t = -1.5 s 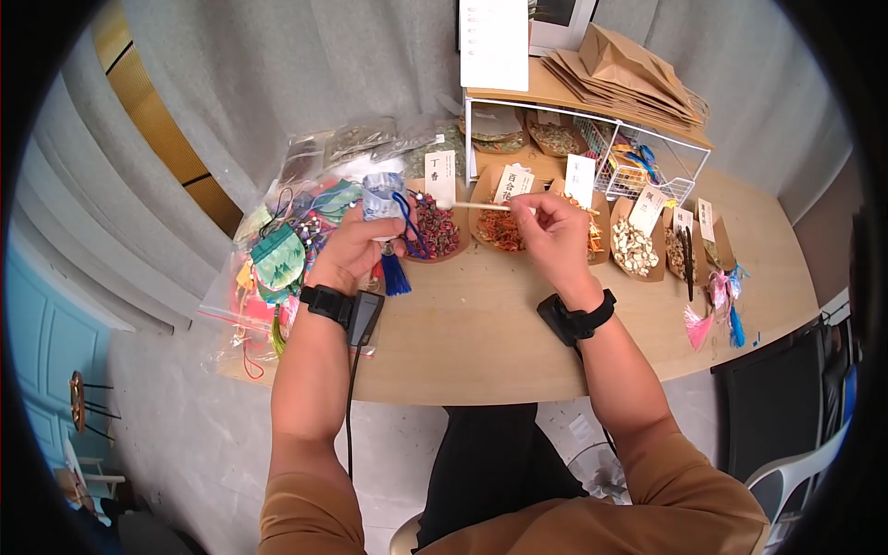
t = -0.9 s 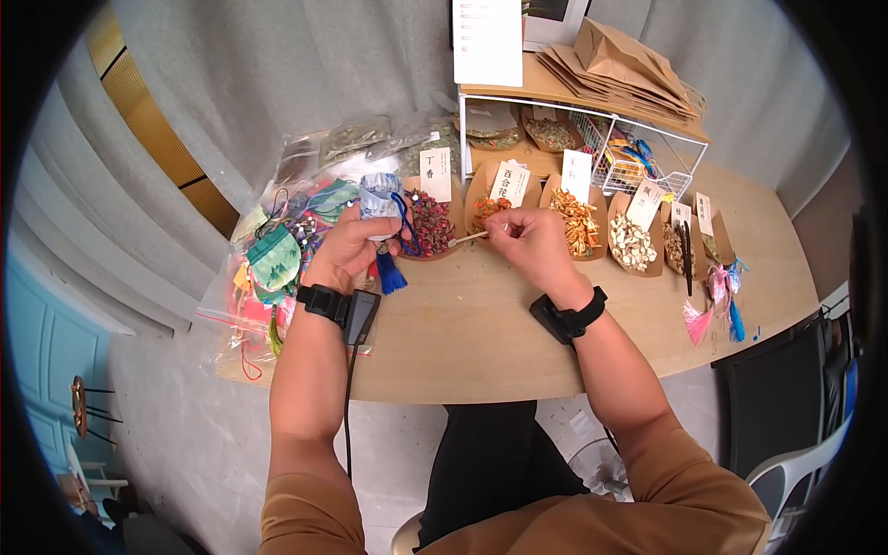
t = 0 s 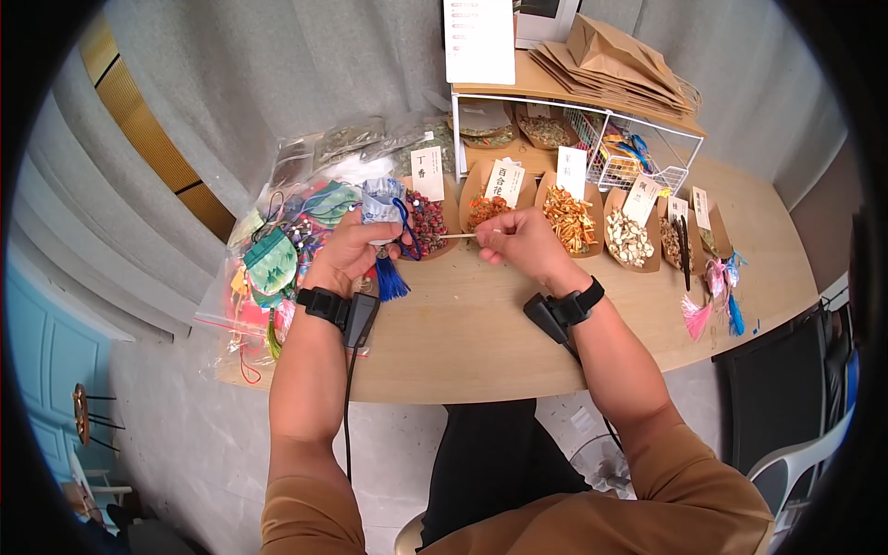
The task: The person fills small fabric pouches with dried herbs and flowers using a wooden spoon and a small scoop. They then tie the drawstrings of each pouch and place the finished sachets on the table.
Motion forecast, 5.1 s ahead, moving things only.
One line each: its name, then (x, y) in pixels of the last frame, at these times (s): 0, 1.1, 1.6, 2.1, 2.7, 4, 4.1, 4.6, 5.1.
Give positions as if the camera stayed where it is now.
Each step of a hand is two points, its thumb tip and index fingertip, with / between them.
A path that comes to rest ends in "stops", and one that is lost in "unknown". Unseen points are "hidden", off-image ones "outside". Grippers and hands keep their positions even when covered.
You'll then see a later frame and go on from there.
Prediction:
blue and white fabric pouch with tassel: (383, 211) (382, 210) (380, 210) (382, 211) (401, 220) (380, 209) stops
small long-handled wooden spoon: (465, 236) (464, 231) (463, 226) (471, 202) (467, 192) (469, 230) stops
left hand: (398, 229)/(407, 206) (397, 230)/(406, 207) (398, 229)/(406, 205) (399, 232)/(407, 208) (418, 241)/(424, 229) (396, 227)/(404, 205) stops
right hand: (481, 235)/(480, 237) (487, 222)/(482, 226) (489, 218)/(484, 222) (505, 202)/(496, 203) (513, 195)/(500, 192) (480, 217)/(476, 225) stops

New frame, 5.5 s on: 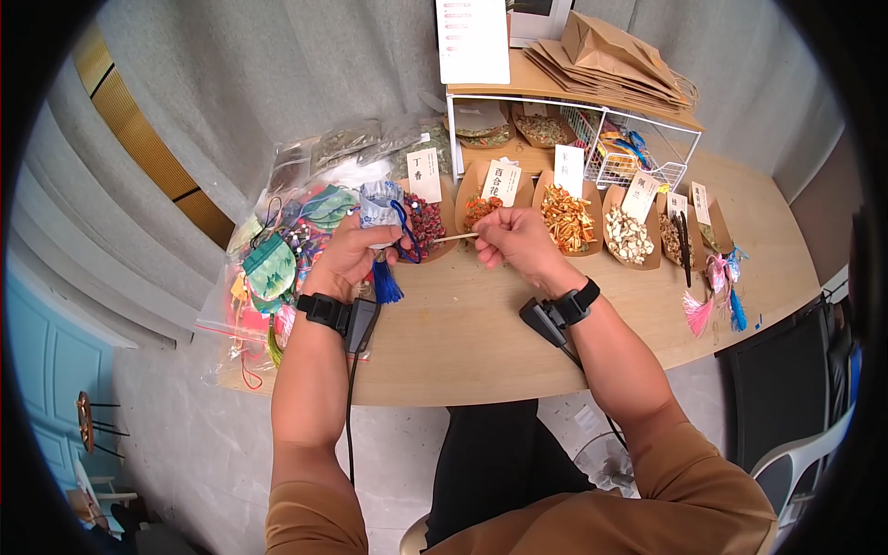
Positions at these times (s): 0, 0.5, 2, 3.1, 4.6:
small long-handled wooden spoon: (462, 236) (462, 232) (456, 229) (453, 200) (462, 228)
right hand: (480, 227)/(477, 232) (483, 224)/(478, 227) (481, 221)/(476, 226) (494, 203)/(481, 200) (485, 213)/(480, 222)

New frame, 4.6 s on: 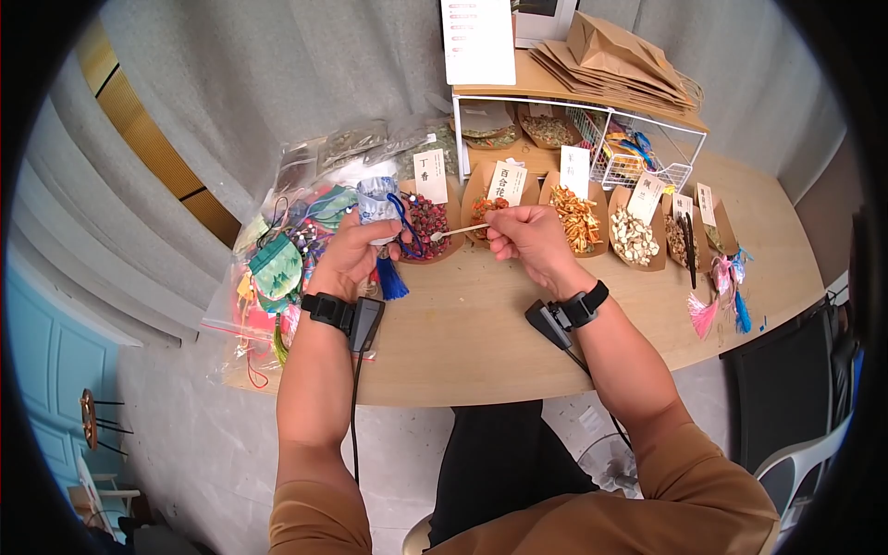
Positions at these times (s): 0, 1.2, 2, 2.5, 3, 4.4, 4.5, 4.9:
blue and white fabric pouch with tassel: (379, 210) (379, 210) (378, 210) (380, 211) (407, 222) (377, 208) stops
small long-handled wooden spoon: (469, 229) (464, 233) (462, 230) (469, 206) (475, 182) (469, 221) (467, 223) (466, 230)
left hand: (397, 225)/(403, 204) (398, 225)/(404, 204) (398, 226)/(404, 204) (399, 228)/(406, 207) (419, 248)/(427, 228) (398, 222)/(402, 203) stops
right hand: (491, 214)/(486, 223) (486, 223)/(483, 230) (486, 223)/(484, 231) (503, 205)/(497, 213) (521, 187)/(511, 192) (487, 219)/(483, 222) (486, 222)/(483, 225) (484, 231)/(481, 237)

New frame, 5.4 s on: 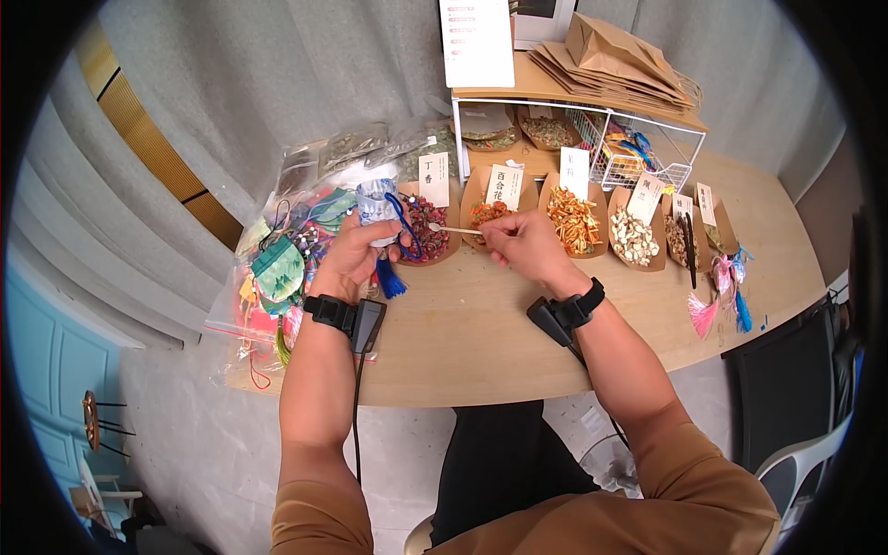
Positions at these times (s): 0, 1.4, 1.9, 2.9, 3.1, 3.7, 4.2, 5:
blue and white fabric pouch with tassel: (377, 211) (379, 212) (379, 212) (378, 211) (377, 212) (376, 212) (376, 211) (394, 218)
small long-handled wooden spoon: (466, 232) (460, 239) (458, 238) (455, 235) (455, 234) (453, 234) (453, 230) (460, 194)
left hand: (398, 224)/(401, 206) (398, 226)/(403, 206) (398, 225)/(405, 205) (397, 225)/(403, 205) (396, 224)/(402, 205) (397, 224)/(402, 204) (396, 223)/(402, 203) (411, 238)/(416, 223)
right hand: (484, 232)/(482, 240) (480, 243)/(481, 251) (477, 239)/(473, 243) (474, 242)/(467, 239) (475, 238)/(469, 238) (475, 240)/(469, 238) (476, 237)/(469, 235) (492, 212)/(483, 202)

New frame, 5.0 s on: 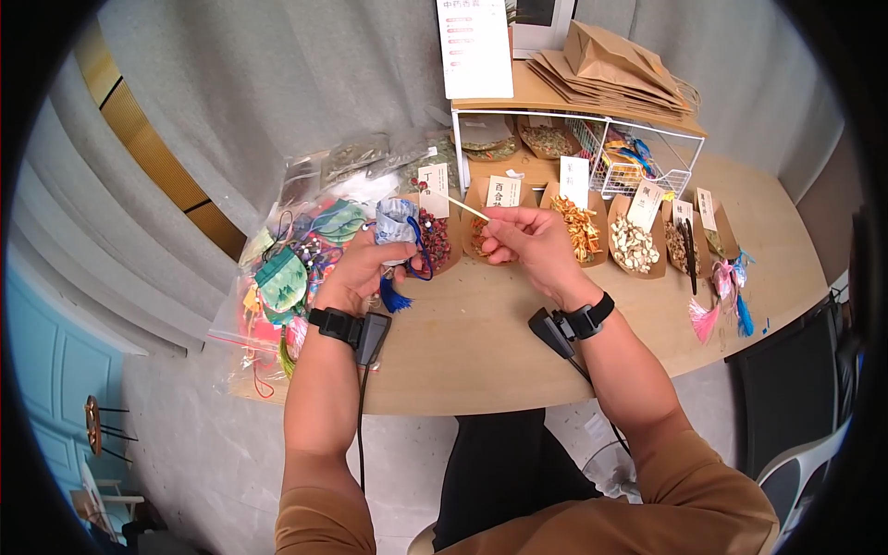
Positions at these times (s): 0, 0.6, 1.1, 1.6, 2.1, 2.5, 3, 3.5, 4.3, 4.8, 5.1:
blue and white fabric pouch with tassel: (395, 230) (393, 233) (376, 221) (377, 222) (383, 224) (381, 224) (381, 223) (378, 223) (398, 234) (400, 236) (390, 228)
small long-handled wooden spoon: (461, 205) (465, 205) (472, 239) (467, 248) (461, 254) (462, 251) (460, 251) (457, 240) (462, 209) (447, 217) (465, 202)
left hand: (413, 249)/(417, 235) (412, 261)/(416, 232) (393, 235)/(403, 215) (394, 234)/(404, 216) (398, 235)/(408, 218) (395, 233)/(405, 217) (395, 234)/(405, 218) (394, 233)/(404, 217) (410, 247)/(417, 236) (414, 249)/(422, 240) (405, 239)/(411, 229)
right hand: (492, 223)/(483, 214) (499, 221)/(491, 213) (494, 239)/(488, 233) (490, 248)/(486, 246) (481, 255)/(478, 259) (481, 247)/(481, 264) (478, 249)/(474, 258) (484, 242)/(475, 245) (495, 221)/(484, 220) (487, 233)/(477, 223) (497, 222)/(491, 214)

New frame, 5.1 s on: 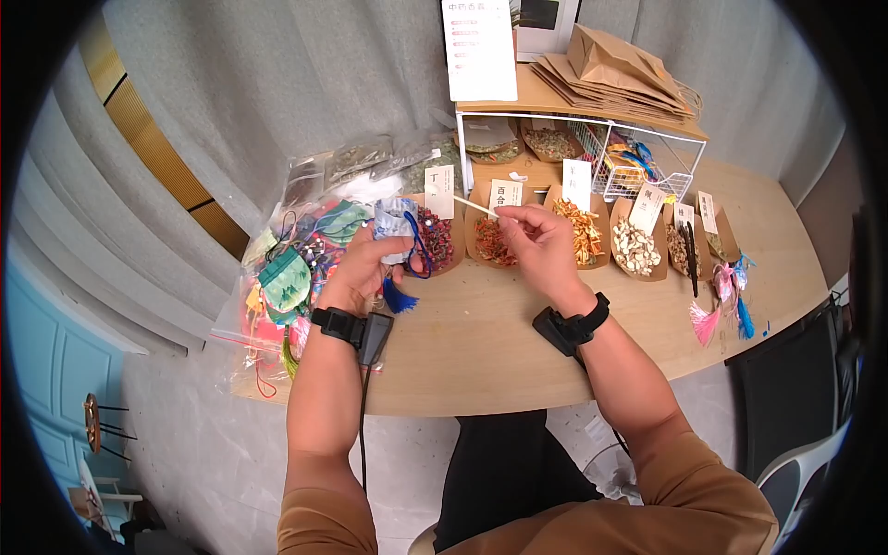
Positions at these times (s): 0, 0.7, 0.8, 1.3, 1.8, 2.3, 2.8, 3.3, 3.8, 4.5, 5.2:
blue and white fabric pouch with tassel: (394, 229) (384, 224) (385, 224) (385, 223) (384, 223) (395, 229) (406, 232) (395, 238) (363, 215) (376, 221) (375, 220)
small long-handled wooden spoon: (469, 204) (472, 241) (469, 246) (465, 249) (461, 242) (469, 215) (459, 216) (467, 213) (471, 248) (462, 254) (456, 242)
left hand: (409, 240)/(415, 230) (401, 230)/(402, 220) (401, 230)/(402, 220) (401, 230)/(402, 219) (401, 229)/(402, 220) (410, 239)/(412, 232) (420, 254)/(426, 238) (410, 259)/(417, 222) (374, 216)/(390, 208) (386, 217)/(398, 217) (388, 218)/(396, 217)
right hand: (501, 224)/(495, 216) (493, 245)/(493, 241) (489, 249)/(491, 248) (485, 247)/(483, 252) (490, 242)/(486, 245) (503, 227)/(497, 226) (495, 225)/(489, 217) (501, 225)/(498, 225) (498, 247)/(495, 245) (480, 255)/(481, 263) (487, 245)/(482, 253)

